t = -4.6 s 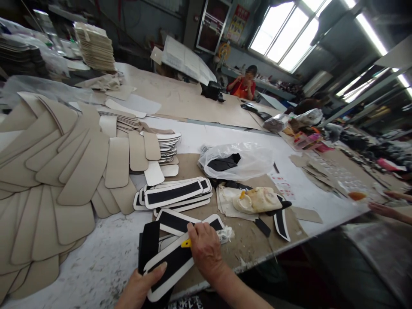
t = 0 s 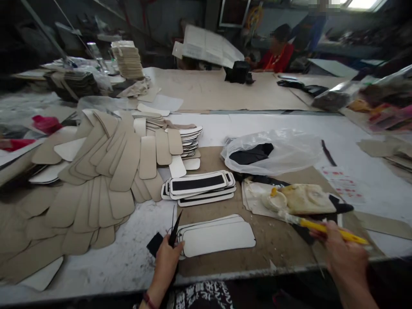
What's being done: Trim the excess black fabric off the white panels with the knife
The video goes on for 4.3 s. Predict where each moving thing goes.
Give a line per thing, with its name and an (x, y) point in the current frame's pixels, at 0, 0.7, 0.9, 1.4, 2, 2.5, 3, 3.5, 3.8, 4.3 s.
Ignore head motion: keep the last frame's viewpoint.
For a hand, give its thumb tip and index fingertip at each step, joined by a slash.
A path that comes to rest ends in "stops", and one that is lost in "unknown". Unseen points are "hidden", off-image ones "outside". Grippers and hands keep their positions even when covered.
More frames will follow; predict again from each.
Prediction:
yellow-handled glue brush: (315, 227) (213, 249) (229, 248) (259, 242) (256, 250) (203, 256) (242, 245) (277, 253) (215, 245) (189, 253)
bunch of black fabric strips: (169, 242) (171, 238) (172, 238) (171, 236) (171, 241) (170, 241) (171, 240) (165, 242) (158, 251) (158, 256)
left hand: (181, 240)/(175, 235) (179, 242)/(177, 233) (179, 241)/(178, 235) (181, 241)/(177, 237) (181, 244)/(178, 240) (180, 245)/(177, 242) (181, 244)/(178, 238) (175, 244)/(174, 248) (165, 252)/(170, 265) (168, 263)/(176, 269)
right hand: (325, 221)/(321, 223) (217, 243)/(216, 244) (232, 247)/(230, 245) (259, 243)/(257, 239) (255, 253)/(252, 245) (207, 255)/(203, 258) (243, 246)/(240, 241) (278, 253)/(274, 247) (203, 241)/(203, 244) (174, 250)/(176, 259)

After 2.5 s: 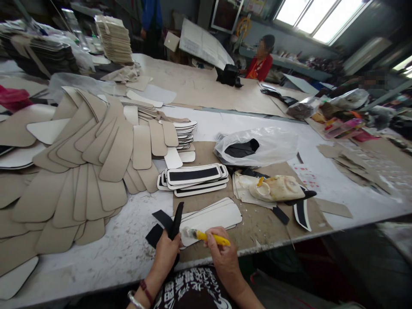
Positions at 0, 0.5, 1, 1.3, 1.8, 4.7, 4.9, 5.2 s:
yellow-handled glue brush: (206, 237) (240, 224) (271, 225) (222, 222) (198, 232) (299, 255) (259, 244) (208, 231)
left hand: (179, 232)/(175, 231) (179, 231)/(174, 227) (175, 231)/(173, 235) (174, 233)/(178, 245) (179, 242)/(184, 249) (179, 237)/(176, 236) stops
right hand: (210, 235)/(206, 238) (241, 225)/(238, 221) (273, 224)/(269, 221) (212, 219)/(210, 223) (183, 230)/(184, 239) (290, 256)/(283, 252) unknown

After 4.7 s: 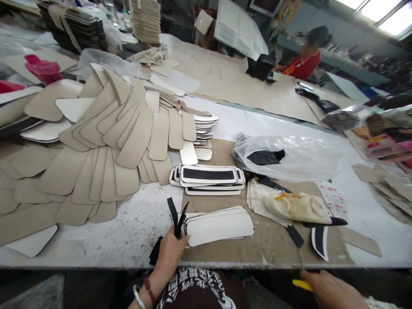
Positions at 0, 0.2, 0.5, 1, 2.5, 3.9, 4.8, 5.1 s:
yellow-handled glue brush: (315, 289) (269, 265) (215, 237) (205, 224) (218, 225) (280, 245) (187, 223) (198, 214)
bunch of black fabric strips: (174, 227) (174, 227) (172, 230) (172, 231) (173, 233) (176, 219) (142, 233) (131, 235)
single black fabric strip: hidden hidden (208, 242) (213, 240) (212, 236) (223, 232) (163, 236) (172, 233)
left hand: (185, 236)/(182, 235) (184, 236)/(182, 234) (185, 235)/(183, 235) (184, 236)/(183, 237) (187, 232)/(182, 231) (190, 229)/(182, 232) (175, 237)/(159, 230) (161, 239)/(148, 231)

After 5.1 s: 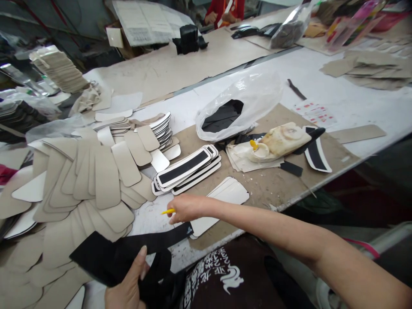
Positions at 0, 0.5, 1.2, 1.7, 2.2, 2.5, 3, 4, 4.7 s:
yellow-handled glue brush: (176, 210) (168, 225) (225, 217) (209, 214) (203, 213) (198, 215) (198, 216) (258, 195) (253, 190)
bunch of black fabric strips: (116, 264) (117, 267) (171, 242) (186, 235) (172, 246) (176, 237) (179, 232) (176, 228) (178, 226)
single black fabric strip: (158, 240) (152, 245) (207, 234) (203, 227) (200, 226) (199, 223) (201, 222) (214, 210) (216, 210)
left hand: (147, 251)/(139, 250) (143, 253)/(139, 251) (186, 239)/(184, 233) (199, 229)/(196, 224) (186, 237)/(184, 241) (188, 231)/(184, 233) (188, 230)/(184, 231) (191, 223)/(186, 230) (193, 223)/(187, 232)
right hand: (169, 226)/(171, 219) (160, 249)/(157, 234) (222, 230)/(221, 227) (201, 223)/(199, 220) (196, 222)/(198, 221) (194, 219)/(195, 221) (193, 222)/(194, 221) (238, 192)/(243, 192) (240, 190)/(244, 190)

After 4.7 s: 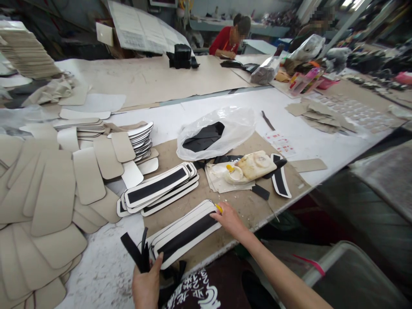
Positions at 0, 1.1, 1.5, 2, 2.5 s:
yellow-handled glue brush: (227, 215) (230, 223) (236, 237) (223, 240) (218, 236)
bunch of black fabric strips: (142, 256) (144, 258) (138, 261) (116, 278) (116, 271)
white rounded panel: (187, 236) (190, 238) (190, 240) (175, 252) (173, 250)
single black fabric strip: (187, 236) (189, 237) (189, 240) (173, 253) (171, 249)
left hand: (161, 253)/(152, 262) (158, 256)/(151, 262) (155, 258)/(149, 260) (138, 271)/(137, 262) (135, 268)/(136, 261)
right hand: (214, 214)/(218, 215) (215, 219)/(222, 221) (214, 224)/(222, 229) (206, 226)/(213, 228) (200, 223)/(207, 229)

